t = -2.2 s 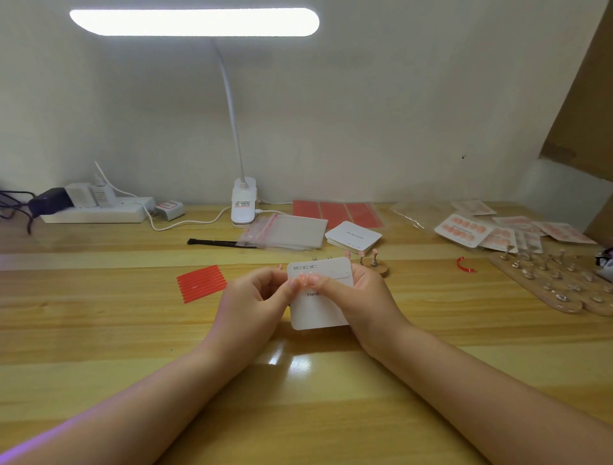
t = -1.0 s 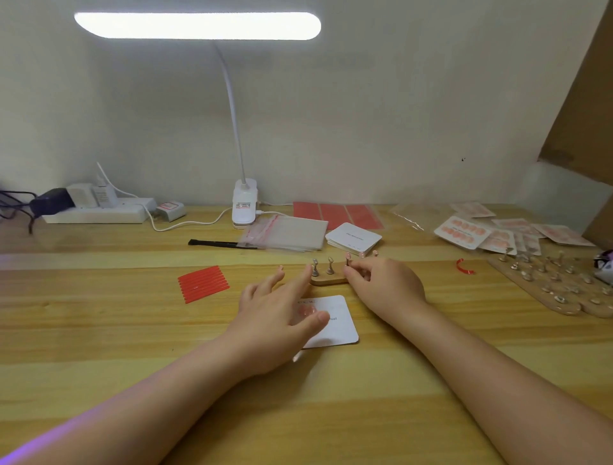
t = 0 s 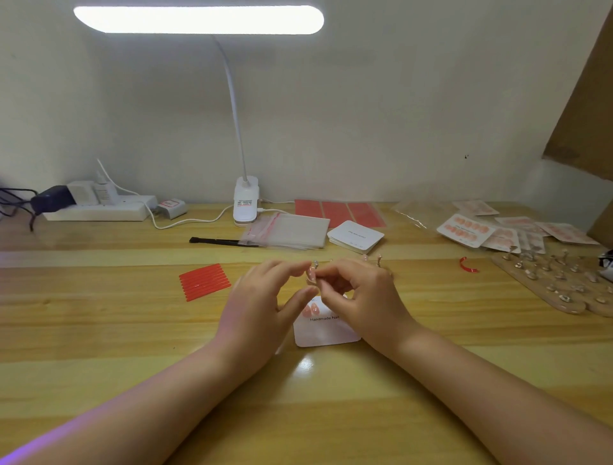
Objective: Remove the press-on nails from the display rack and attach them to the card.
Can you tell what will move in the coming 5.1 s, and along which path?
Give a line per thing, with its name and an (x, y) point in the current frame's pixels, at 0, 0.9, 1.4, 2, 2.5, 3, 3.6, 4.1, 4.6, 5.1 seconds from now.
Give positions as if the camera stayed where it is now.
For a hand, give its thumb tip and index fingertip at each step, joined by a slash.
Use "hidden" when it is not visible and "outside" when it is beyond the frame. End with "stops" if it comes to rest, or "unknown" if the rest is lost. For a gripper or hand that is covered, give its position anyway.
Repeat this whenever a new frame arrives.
pink press-on nail: (312, 272) (305, 274) (304, 274) (300, 274) (293, 272) (292, 272) (292, 276) (307, 280) (310, 274) (305, 278)
small metal nail peg: (315, 281) (311, 279) (309, 279) (307, 279) (325, 263) (350, 260) stops
left hand: (313, 288)/(314, 262) (302, 276)/(312, 272) (299, 273)/(310, 271) (296, 267)/(306, 273) (286, 264)/(296, 271) (288, 265)/(295, 270) (289, 279)/(296, 279) (307, 283)/(311, 283) (308, 284)/(312, 264) (306, 283)/(312, 276)
right hand: (322, 280)/(311, 274) (315, 282)/(309, 277) (315, 281)/(309, 277) (313, 285)/(309, 281) (326, 272)/(323, 270) (348, 261)/(354, 274) (342, 271)/(351, 286) (310, 285)/(310, 291) (313, 275)/(310, 292) (318, 326)/(318, 281)

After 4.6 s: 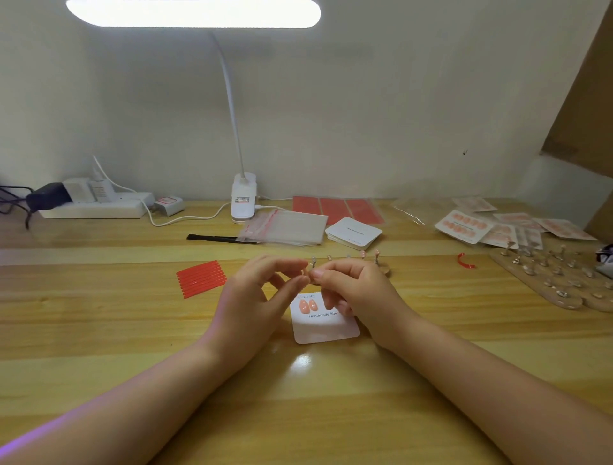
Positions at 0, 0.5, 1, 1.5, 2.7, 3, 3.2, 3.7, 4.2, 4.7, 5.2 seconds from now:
white nail display card: (324, 317) (325, 316) (325, 317) (317, 305) (304, 270) (279, 251) (274, 252) (279, 256) (281, 258) (284, 260) (301, 279)
pink press-on nail: (307, 270) (303, 274) (303, 279) (290, 274) hidden hidden hidden hidden hidden hidden hidden
left hand: (306, 280)/(309, 260) (304, 280)/(309, 272) (306, 285)/(308, 284) (288, 274)/(294, 276) (273, 253)/(278, 251) (242, 241)/(248, 239) (237, 241)/(243, 242) (243, 244)/(248, 244) (251, 247)/(255, 246) (256, 248)/(258, 248) (277, 254)/(283, 251)
right hand: (311, 271)/(308, 288) (316, 322)/(316, 278) (330, 342)/(316, 276) (322, 332)/(314, 267) (327, 263)/(336, 233) (345, 258)/(343, 232) (342, 264)/(339, 235) (329, 263)/(333, 262) (339, 261)/(335, 260) (335, 260)/(324, 241) (328, 269)/(320, 257)

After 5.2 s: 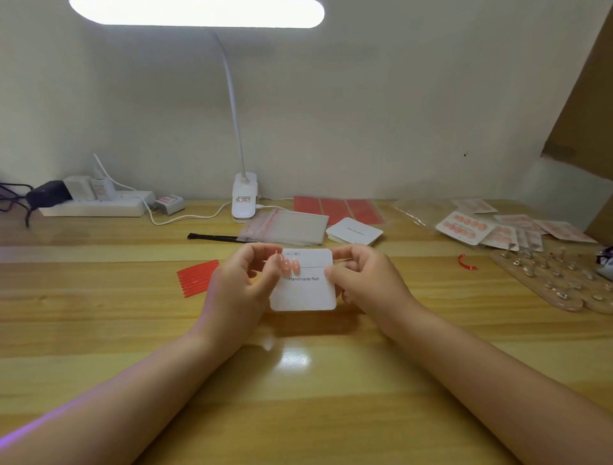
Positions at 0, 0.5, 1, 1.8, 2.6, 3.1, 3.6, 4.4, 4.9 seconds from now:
white nail display card: (303, 279) (303, 263) (298, 263) (290, 267) (295, 259) (313, 272) (320, 279) stops
pink press-on nail: hidden hidden (283, 243) (290, 251) (299, 244) (315, 257) (312, 263) (317, 269) (316, 269)
left hand: (279, 254)/(284, 251) (262, 244)/(265, 229) (278, 245)/(284, 238) (283, 248)/(280, 242) (268, 239)/(277, 231) (286, 254)/(298, 252) (294, 261)/(304, 257) (294, 267)/(304, 261) (294, 267)/(302, 263)
right hand: (329, 269)/(321, 257) (328, 255)/(330, 241) (320, 254)/(323, 243) (310, 258)/(311, 250) (324, 251)/(319, 243) (316, 250)/(301, 250) (312, 255)/(309, 260) (315, 265)/(306, 267) (313, 267)/(306, 265)

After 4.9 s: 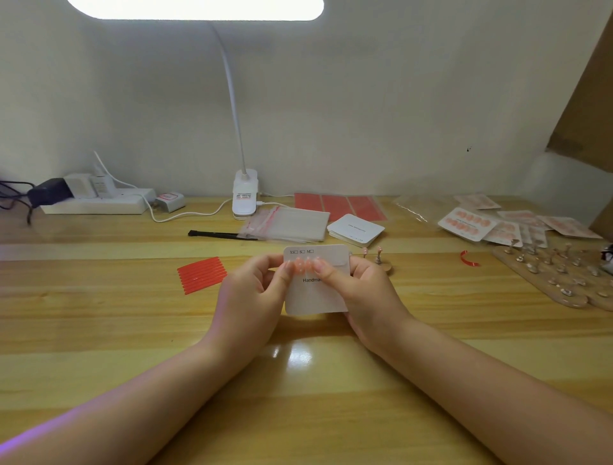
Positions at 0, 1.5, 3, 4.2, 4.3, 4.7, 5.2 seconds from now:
white nail display card: (317, 279) (321, 312) stops
pink press-on nail: (316, 266) (323, 300) stops
pink press-on nail: (365, 250) (364, 252) (307, 272) (307, 279) stops
small metal nail peg: (365, 256) (364, 260) (312, 277) (365, 243) (363, 251) (366, 258) hidden
left hand: (294, 264)/(302, 259) (318, 295)/(321, 297) (313, 282)/(308, 268) (312, 285)/(303, 281) stops
right hand: (313, 264)/(306, 261) (360, 251)/(365, 265) (313, 279)/(308, 277) (361, 244)/(366, 256) (361, 248)/(364, 262) (359, 255)/(365, 264) (324, 266)/(324, 275)

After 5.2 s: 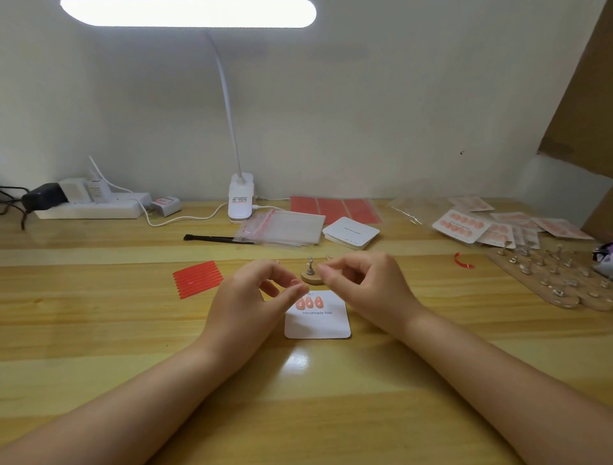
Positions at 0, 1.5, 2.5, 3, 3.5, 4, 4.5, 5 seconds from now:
white nail display card: (317, 314) (317, 314) (314, 313) (302, 273) (316, 281) (306, 270) (284, 274) (280, 272)
pink press-on nail: (319, 302) (319, 302) (315, 299) (304, 260) (314, 267) (308, 257) (282, 260) hidden
pink press-on nail: (301, 283) (305, 285) (296, 281) (292, 265) (305, 273) (290, 259) (290, 255) (289, 253)
left hand: (307, 289)/(297, 287) (308, 294)/(306, 286) (300, 284)/(293, 280) (294, 270)/(294, 267) (305, 279)/(306, 271) (294, 263)/(292, 254) (293, 260)/(287, 250) (289, 257)/(285, 246)
right hand: (319, 269)/(319, 278) (326, 246)/(323, 273) (321, 338)/(323, 282) (302, 284)/(323, 234) (313, 265)/(307, 264) (311, 269)/(302, 255) (290, 270)/(287, 252) (288, 277)/(284, 250)

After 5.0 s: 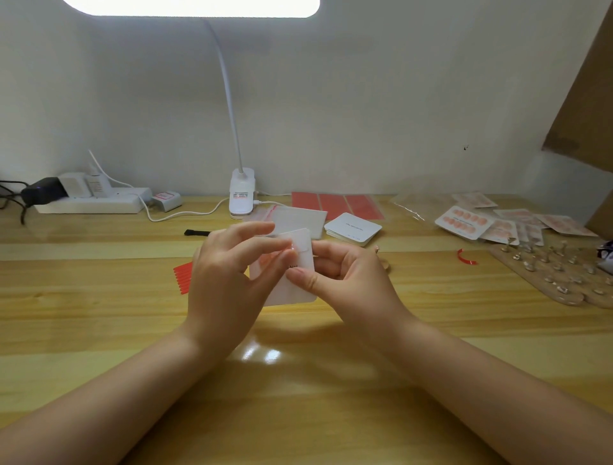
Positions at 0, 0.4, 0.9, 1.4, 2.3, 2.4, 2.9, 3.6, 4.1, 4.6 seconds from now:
white nail display card: (283, 268) (284, 267) (285, 267) (293, 262) (310, 276) (308, 274) (312, 280) (311, 275) (317, 276) (316, 276)
pink press-on nail: hidden hidden hidden (295, 248) (314, 261) stops
pink press-on nail: (291, 248) (294, 249) (293, 248) (306, 246) (323, 258) stops
left hand: (291, 253)/(287, 241) (293, 252)/(290, 247) (290, 250)/(286, 246) (286, 265)/(287, 225) (284, 257)/(293, 265) (282, 256)/(293, 263) (288, 262)/(294, 271) (288, 260)/(292, 272) (295, 263)/(297, 274) (294, 261)/(297, 274)
right hand: (290, 273)/(286, 245) (292, 270)/(288, 242) (294, 269)/(289, 242) (312, 249)/(301, 243) (320, 251)/(311, 256) (324, 245)/(308, 258) (320, 259)/(315, 264) (321, 260)/(314, 257) stops

